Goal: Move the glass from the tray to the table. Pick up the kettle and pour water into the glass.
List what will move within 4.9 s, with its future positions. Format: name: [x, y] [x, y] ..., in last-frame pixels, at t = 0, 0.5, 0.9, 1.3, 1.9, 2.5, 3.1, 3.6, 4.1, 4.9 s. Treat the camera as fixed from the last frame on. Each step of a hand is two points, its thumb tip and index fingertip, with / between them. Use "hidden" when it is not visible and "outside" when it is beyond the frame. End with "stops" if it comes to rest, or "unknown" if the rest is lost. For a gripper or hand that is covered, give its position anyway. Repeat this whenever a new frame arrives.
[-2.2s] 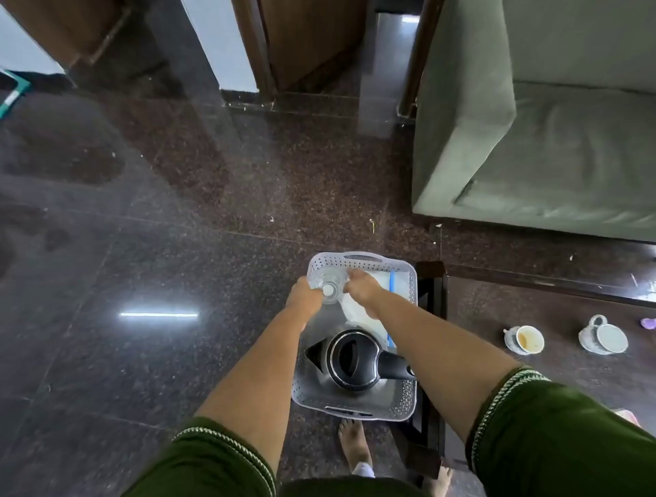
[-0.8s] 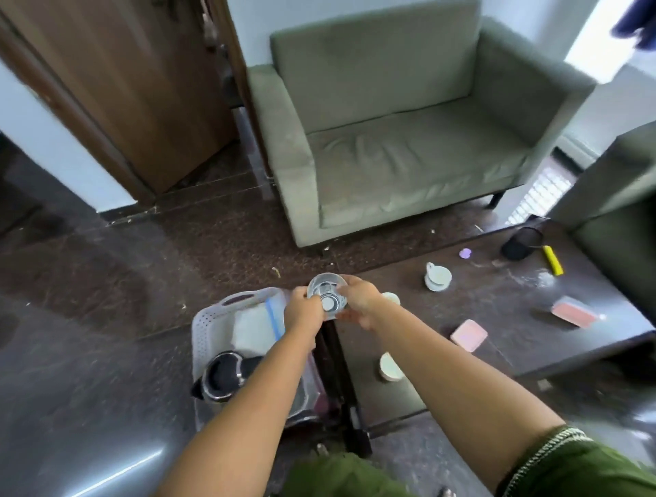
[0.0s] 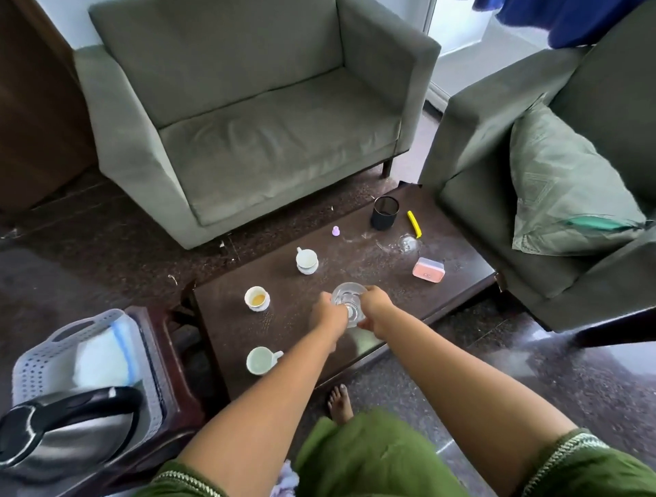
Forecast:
clear drinking glass: [350, 302] [364, 262] [354, 255] [347, 258] [347, 262] stops
steel kettle with black handle: [64, 439] [64, 439] [64, 439] [64, 439] [64, 439] [64, 439] [64, 439] [64, 439] [85, 421] [63, 406]
left hand: [341, 308]/[340, 301] [355, 265]/[358, 261] [345, 255]/[346, 256] [339, 257]/[344, 261] [339, 259]/[331, 263] [313, 248]/[290, 243] [143, 383]/[114, 390] outside [37, 460]/outside [23, 449]/outside
right hand: [363, 298]/[355, 288] [377, 248]/[375, 251] [365, 245]/[362, 252] [357, 249]/[352, 252] [356, 252]/[358, 257] [328, 235]/[322, 230] [174, 310]/[178, 314] [47, 433]/[55, 435] [81, 417]/[87, 396] [12, 428]/[31, 415]

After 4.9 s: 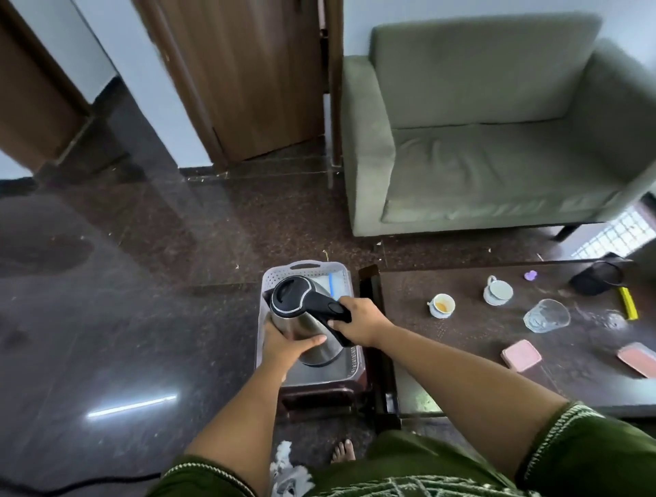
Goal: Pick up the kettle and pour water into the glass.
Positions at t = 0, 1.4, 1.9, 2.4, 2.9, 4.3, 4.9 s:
steel kettle with black handle: [305, 321] [636, 376] [610, 358] [603, 351] [603, 353] stops
left hand: [326, 340]/[281, 314] outside/[626, 335] [652, 345]/[597, 328] [562, 330]/[534, 311] [557, 318]/[538, 296] [566, 321]/[542, 299] [567, 321]/[542, 298]
right hand: [331, 322]/[337, 318] outside outside [653, 306]/[652, 328] [640, 306]/[655, 324] [638, 297]/[645, 320] [635, 299]/[646, 323]

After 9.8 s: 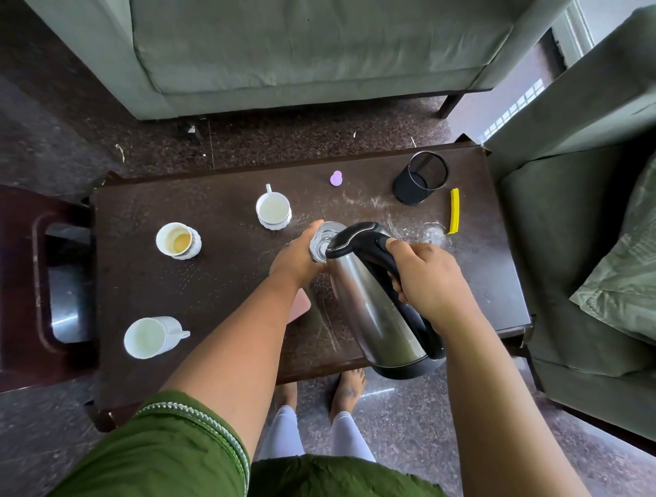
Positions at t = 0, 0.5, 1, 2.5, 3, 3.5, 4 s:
right hand: [391, 237]/[397, 278] [392, 235]/[398, 275] [390, 239]/[398, 277] [386, 227]/[393, 269] [381, 226]/[385, 266] [385, 223]/[395, 263] [381, 224]/[393, 264]

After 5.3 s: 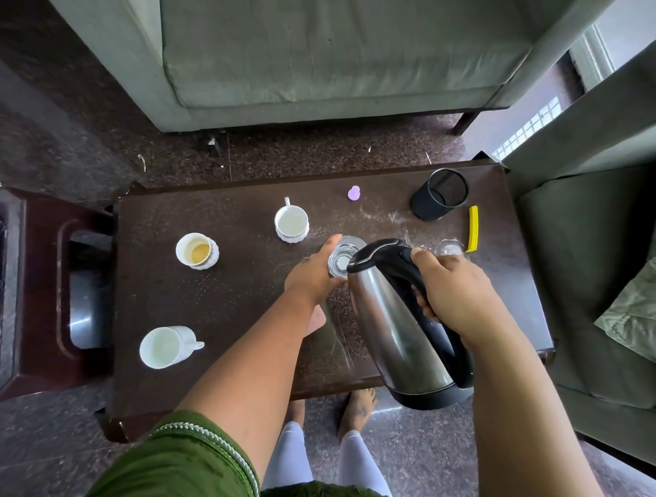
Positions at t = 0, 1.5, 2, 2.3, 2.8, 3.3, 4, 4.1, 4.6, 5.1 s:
right hand: [417, 247]/[415, 289] [415, 246]/[422, 284] [411, 240]/[420, 279] [404, 229]/[409, 271] [402, 225]/[408, 268] [402, 229]/[408, 271] [405, 234]/[416, 275] [407, 233]/[417, 274] [409, 229]/[414, 271] [412, 233]/[418, 273]

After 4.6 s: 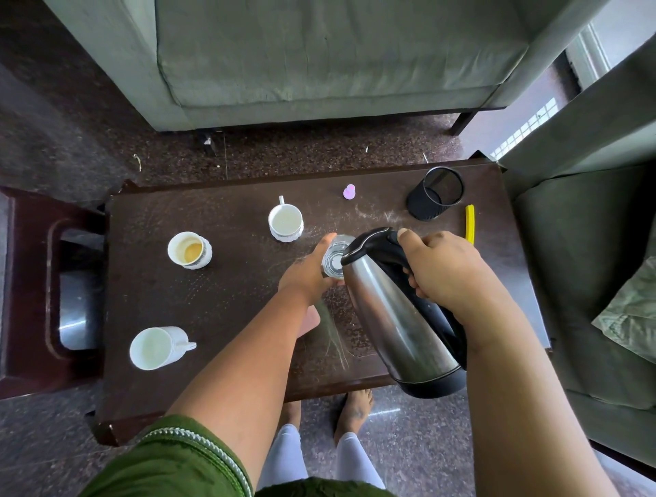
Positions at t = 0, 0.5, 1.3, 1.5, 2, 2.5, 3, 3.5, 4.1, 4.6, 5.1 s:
steel kettle with black handle: [404, 314] [403, 316] [400, 318] [402, 318] [405, 315] [404, 317] [403, 317] [406, 314] [416, 313] [479, 325] [449, 320]
left hand: [338, 277]/[334, 230] [337, 278]/[333, 231] [342, 274]/[334, 231] [341, 277]/[334, 231] [340, 279]/[334, 231] [336, 278]/[333, 231] [339, 274]/[333, 230] [341, 277]/[334, 230] [342, 284]/[313, 233] [359, 294]/[367, 278] [413, 395]/[332, 246]
right hand: [402, 226]/[408, 269] [406, 230]/[412, 271] [402, 233]/[408, 274] [404, 233]/[410, 275] [408, 229]/[416, 271] [405, 233]/[414, 274] [403, 231]/[412, 275] [419, 242]/[431, 283] [454, 260]/[453, 312] [555, 260]/[543, 318] outside

